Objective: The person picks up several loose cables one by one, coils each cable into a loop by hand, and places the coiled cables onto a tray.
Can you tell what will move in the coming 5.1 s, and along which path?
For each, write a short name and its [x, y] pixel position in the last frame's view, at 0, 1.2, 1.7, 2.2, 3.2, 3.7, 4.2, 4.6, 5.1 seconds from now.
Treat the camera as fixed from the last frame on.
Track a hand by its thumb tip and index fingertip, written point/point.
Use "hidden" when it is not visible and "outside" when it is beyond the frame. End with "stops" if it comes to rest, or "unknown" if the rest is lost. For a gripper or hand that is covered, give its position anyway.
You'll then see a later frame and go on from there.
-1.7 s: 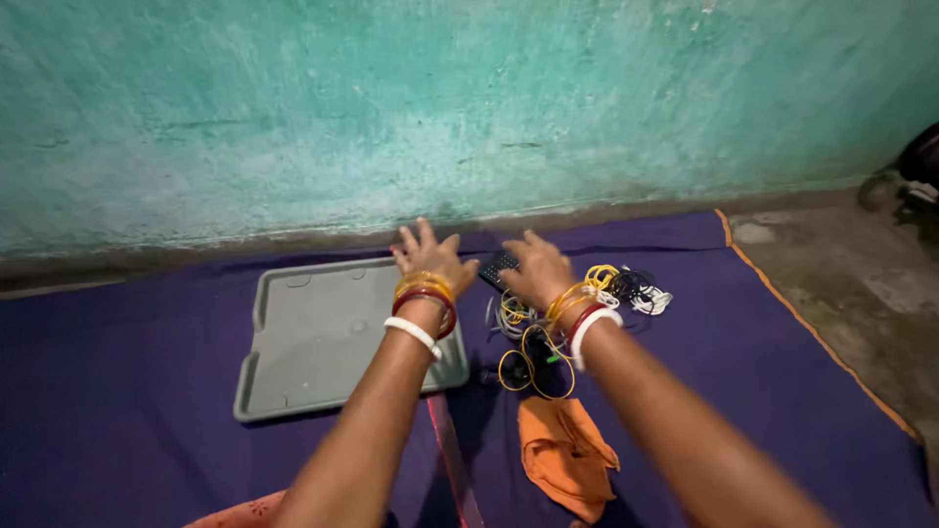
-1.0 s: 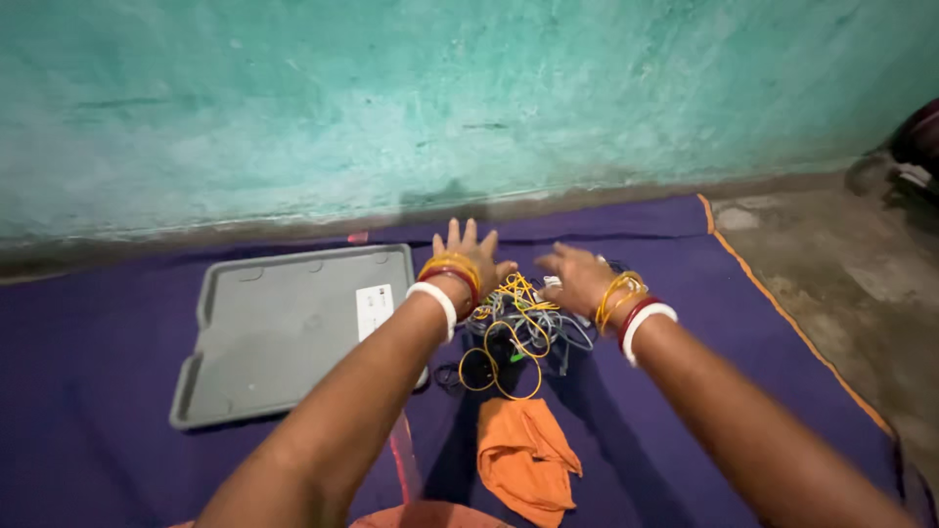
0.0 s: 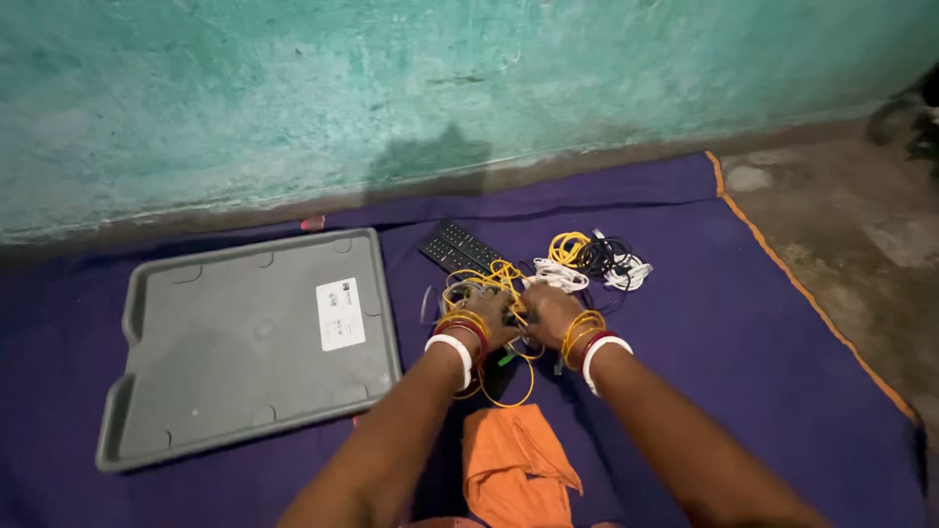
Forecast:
yellow cable with green connectors: [502, 293] [493, 234] [564, 164] [636, 146] [492, 230] [540, 195] [495, 236] [484, 259] [477, 227]
left hand: [527, 334]/[508, 295] [418, 191]/[411, 194] [454, 195]/[451, 198] [383, 226]/[375, 222] [466, 226]/[454, 236] [405, 227]/[402, 238] [431, 218]/[439, 227] [445, 221]/[459, 234] [435, 192]/[438, 214]
right hand: [523, 330]/[522, 303] [539, 229]/[544, 228] [615, 161]/[618, 167] [714, 142]/[716, 147] [509, 206]/[500, 220] [599, 187]/[593, 187] [494, 233]/[509, 185] [474, 228]/[475, 233] [486, 227]/[476, 239]

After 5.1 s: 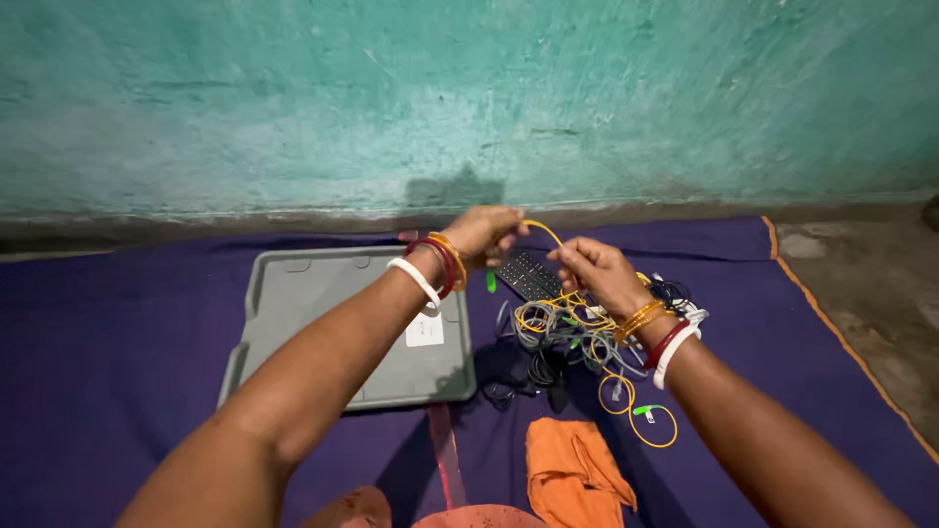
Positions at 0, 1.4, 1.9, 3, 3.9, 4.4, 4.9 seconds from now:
yellow cable with green connectors: [560, 249] [556, 214] [540, 229] [515, 219] [507, 207] stops
left hand: [525, 216]/[524, 236] [492, 168]/[492, 161] [521, 189]/[525, 203] [517, 147]/[525, 168] [507, 149]/[514, 142] [506, 191]/[501, 184] [503, 187]/[488, 221]
right hand: [565, 252]/[553, 262] [530, 240]/[509, 228] [541, 192]/[538, 189] [527, 185]/[510, 193] [500, 224]/[502, 225] [506, 203]/[511, 208] [546, 193]/[538, 197]

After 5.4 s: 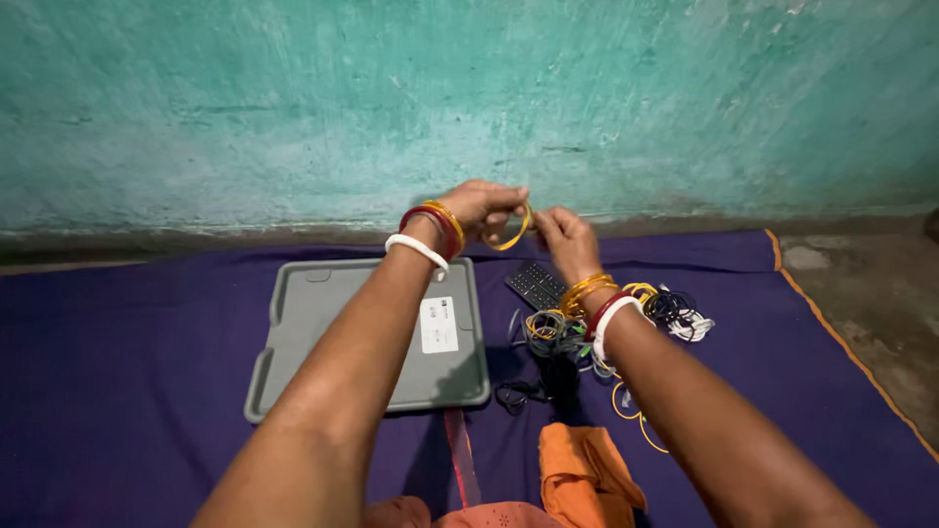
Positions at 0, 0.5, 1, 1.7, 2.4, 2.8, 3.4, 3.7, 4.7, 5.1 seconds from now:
yellow cable with green connectors: [522, 227] [513, 194] [475, 178] [522, 220] [526, 194] [503, 194] [519, 229] [530, 214] [508, 214] [522, 234]
left hand: [526, 194]/[519, 217] [511, 163]/[520, 167] [484, 173]/[489, 172] [519, 223]/[505, 243] [525, 163]/[533, 163] [508, 167]/[513, 164] [529, 211]/[523, 241] [535, 181]/[537, 206] [503, 207]/[514, 208] [542, 215]/[529, 237]
right hand: [537, 216]/[532, 228] [519, 216]/[511, 217] [502, 238]/[506, 228] [532, 218]/[534, 213] [536, 225]/[526, 217] [513, 247]/[511, 243] [538, 219]/[541, 213] [552, 206]/[541, 201] [531, 220]/[533, 221] [546, 210]/[545, 212]

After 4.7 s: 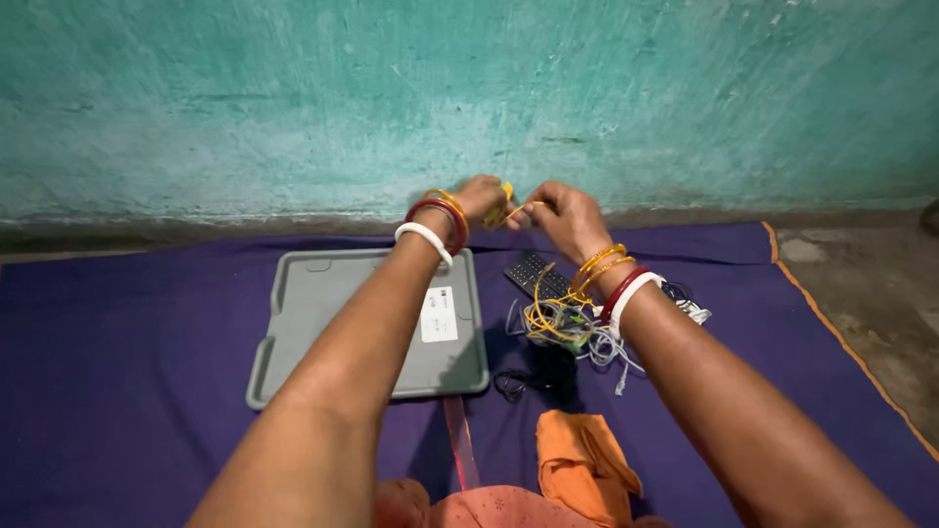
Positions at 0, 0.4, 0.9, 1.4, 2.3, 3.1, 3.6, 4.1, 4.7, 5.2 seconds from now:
yellow cable with green connectors: [506, 202] [521, 223] [527, 175] [496, 183] [531, 209] [509, 179] [494, 228] [521, 225] [505, 177] [503, 187]
left hand: [502, 196]/[513, 197] [541, 203]/[527, 225] [527, 142]/[539, 156] [502, 181]/[501, 180] [535, 182]/[530, 205] [506, 149]/[512, 151] [502, 201]/[494, 223] [536, 212]/[510, 222] [515, 156]/[520, 155] [508, 188]/[504, 187]
right hand: [529, 208]/[531, 209] [545, 199]/[544, 201] [542, 199]/[530, 206] [514, 215]/[518, 221] [544, 184]/[542, 191] [513, 213]/[513, 215] [524, 221]/[527, 219] [558, 209]/[555, 210] [523, 241]/[514, 235] [539, 198]/[523, 202]

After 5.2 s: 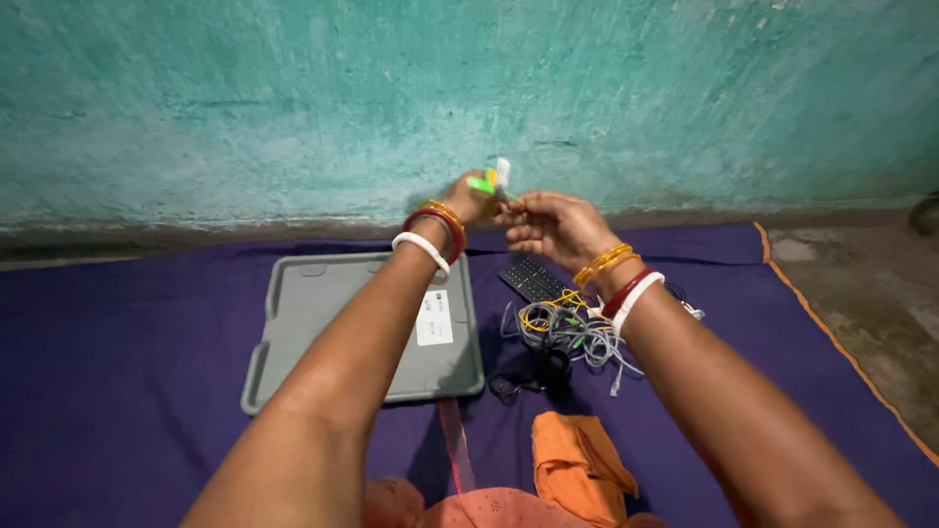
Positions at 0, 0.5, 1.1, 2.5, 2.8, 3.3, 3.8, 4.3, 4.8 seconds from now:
yellow cable with green connectors: [493, 188] [517, 214] [517, 212] [527, 202] [533, 212] [529, 210] [543, 212] [540, 219] [530, 209]
left hand: [499, 189]/[495, 188] [534, 186]/[537, 217] [527, 197]/[526, 206] [527, 184]/[532, 189] [539, 197]/[531, 204] [530, 198]/[530, 197] [540, 212]/[538, 200] [536, 202]/[529, 198] [518, 198]/[508, 195]
right hand: [528, 198]/[512, 203] [540, 187]/[542, 199] [564, 183]/[566, 186] [554, 181]/[550, 182] [562, 181]/[558, 184] [554, 183]/[547, 185] [562, 177]/[564, 181] [561, 194]/[566, 193] [570, 195]/[565, 197]

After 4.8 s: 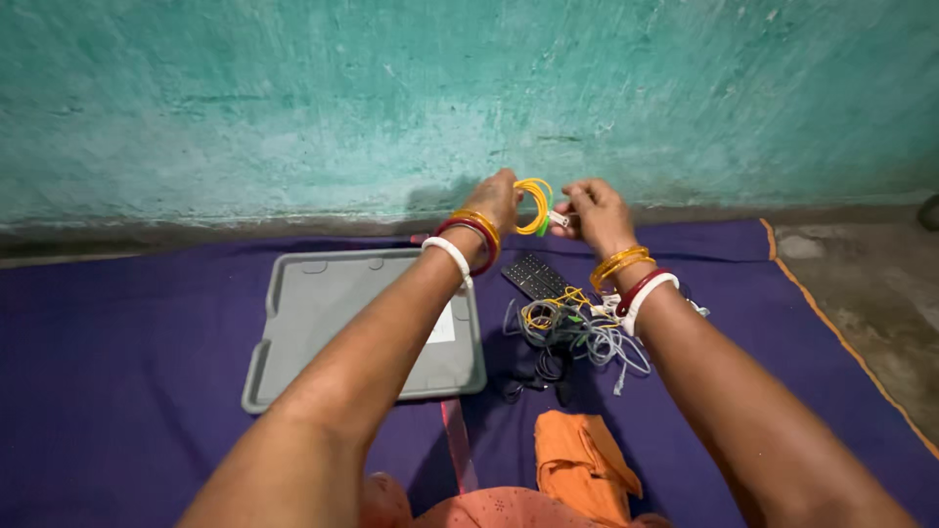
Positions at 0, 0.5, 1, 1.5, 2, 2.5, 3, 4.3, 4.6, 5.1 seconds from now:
yellow cable with green connectors: [533, 207] [540, 217] [544, 213] [532, 199] [519, 208] [522, 222] [527, 217] [477, 203] [455, 208] [426, 193]
left hand: [521, 196]/[510, 193] [534, 202]/[522, 198] [536, 204]/[524, 201] [518, 192]/[510, 184] [501, 194]/[499, 188] [520, 222]/[520, 208] [521, 211]/[526, 206] [467, 199]/[466, 193] [450, 189]/[451, 194] [417, 185]/[415, 181]
right hand: [573, 193]/[568, 195] [558, 197]/[559, 202] [555, 200]/[545, 201] [528, 203]/[531, 195] [533, 221]/[546, 207] [544, 225]/[536, 219] [534, 214]/[529, 211] [489, 197]/[475, 196] [468, 202]/[462, 191] [437, 188]/[429, 188]

